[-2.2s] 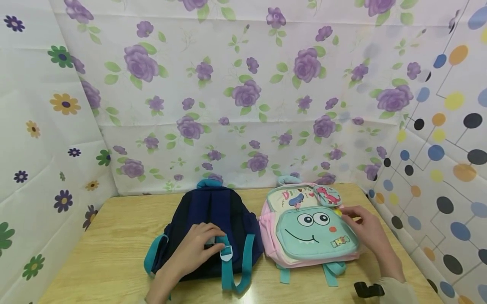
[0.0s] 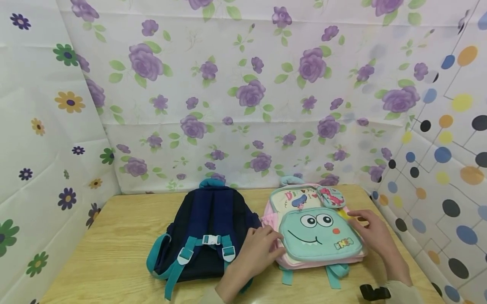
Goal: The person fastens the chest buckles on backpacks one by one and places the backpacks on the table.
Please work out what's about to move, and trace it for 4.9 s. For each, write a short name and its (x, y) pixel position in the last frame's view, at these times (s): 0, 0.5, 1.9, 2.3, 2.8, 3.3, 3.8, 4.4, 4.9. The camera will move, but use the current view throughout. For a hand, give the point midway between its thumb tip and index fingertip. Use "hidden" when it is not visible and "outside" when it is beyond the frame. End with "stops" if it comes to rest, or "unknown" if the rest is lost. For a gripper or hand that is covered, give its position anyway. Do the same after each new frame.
pink backpack with mint cartoon face: (312, 227) (312, 227) (313, 227) (315, 224) (326, 220) (333, 217) (340, 213) (343, 210) (340, 209)
left hand: (280, 242) (281, 246) (282, 244) (283, 245) (292, 246) (300, 246) (313, 245) (325, 245) (331, 247)
right hand: (343, 214) (341, 216) (340, 215) (345, 210) (358, 204) (363, 199) (369, 191) (352, 185) (335, 183)

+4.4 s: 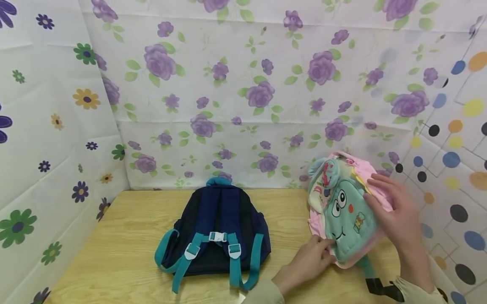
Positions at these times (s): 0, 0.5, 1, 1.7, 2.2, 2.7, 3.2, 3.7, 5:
pink backpack with mint cartoon face: (349, 211) (346, 210) (345, 210) (340, 209) (333, 209) (328, 209) (319, 210) (311, 214) (304, 220)
left hand: (330, 246) (337, 249) (330, 254) (314, 242) (300, 236) (292, 229) (285, 222) (268, 209) (261, 213)
right hand: (360, 187) (342, 184) (334, 185) (328, 187) (321, 191) (313, 195) (304, 199) (285, 208) (287, 219)

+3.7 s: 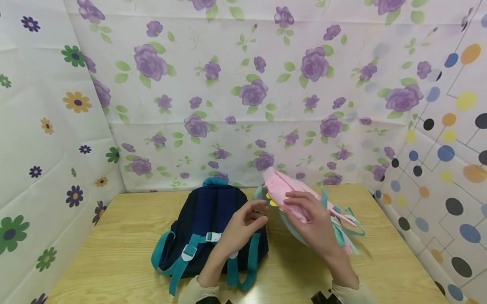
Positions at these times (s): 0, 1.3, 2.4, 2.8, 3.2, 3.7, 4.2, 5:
pink backpack with mint cartoon face: (306, 212) (300, 219) (314, 224) stops
left hand: (264, 208) (257, 212) (271, 229) (271, 227) (287, 226) (309, 221) (317, 218) (319, 221)
right hand: (280, 207) (282, 218) (323, 206) (330, 208) (332, 209) (334, 211) (333, 215) (333, 221)

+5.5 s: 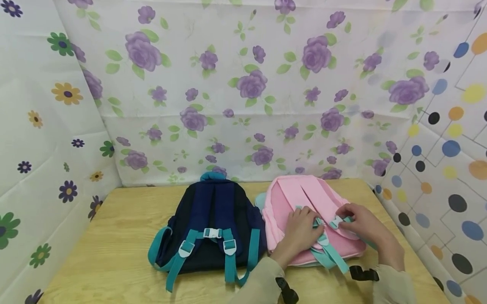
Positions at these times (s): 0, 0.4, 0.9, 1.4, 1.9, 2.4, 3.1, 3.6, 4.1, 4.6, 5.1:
right hand: (331, 219) (325, 218) (322, 223) (321, 218) (319, 223) (317, 227) (317, 224) (316, 219) (316, 220) (312, 221) (310, 219)

